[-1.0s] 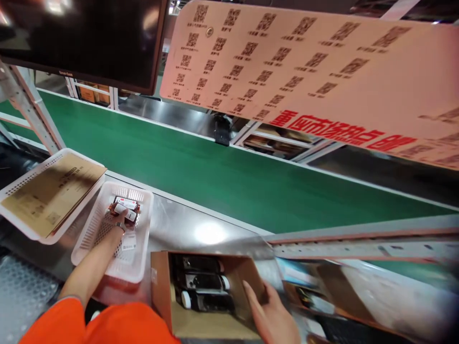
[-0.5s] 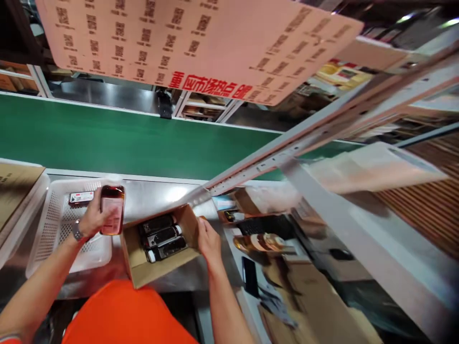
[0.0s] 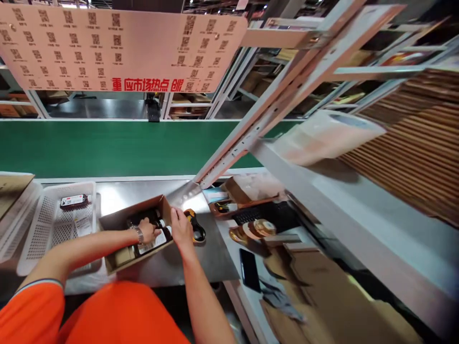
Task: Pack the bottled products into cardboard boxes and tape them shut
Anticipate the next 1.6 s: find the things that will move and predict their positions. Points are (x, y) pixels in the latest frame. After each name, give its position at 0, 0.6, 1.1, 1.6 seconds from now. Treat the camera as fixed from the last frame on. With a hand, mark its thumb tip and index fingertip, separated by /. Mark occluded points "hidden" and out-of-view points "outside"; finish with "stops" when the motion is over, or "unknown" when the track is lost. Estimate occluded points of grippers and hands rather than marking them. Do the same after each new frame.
dark bottle with red-and-white label: (75, 202) (75, 202) (78, 200) (80, 192)
left hand: (162, 231)/(157, 233) (97, 194)/(100, 191) (76, 206)/(78, 198) (80, 201)/(75, 193)
right hand: (173, 208)/(169, 207) (168, 214)/(171, 206) (135, 241)/(131, 241) (134, 240)/(131, 237)

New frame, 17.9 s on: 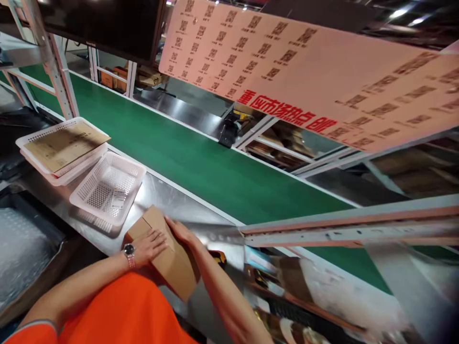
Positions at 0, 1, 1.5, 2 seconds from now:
yellow tape dispenser: (217, 259) (219, 259) (235, 253) (187, 247)
left hand: (155, 257)/(169, 242) (159, 248)/(169, 242) (158, 250)/(170, 242) (163, 250)/(173, 243)
right hand: (168, 213)/(166, 223) (214, 251)/(225, 248) (231, 256)/(231, 247) (197, 246)/(188, 246)

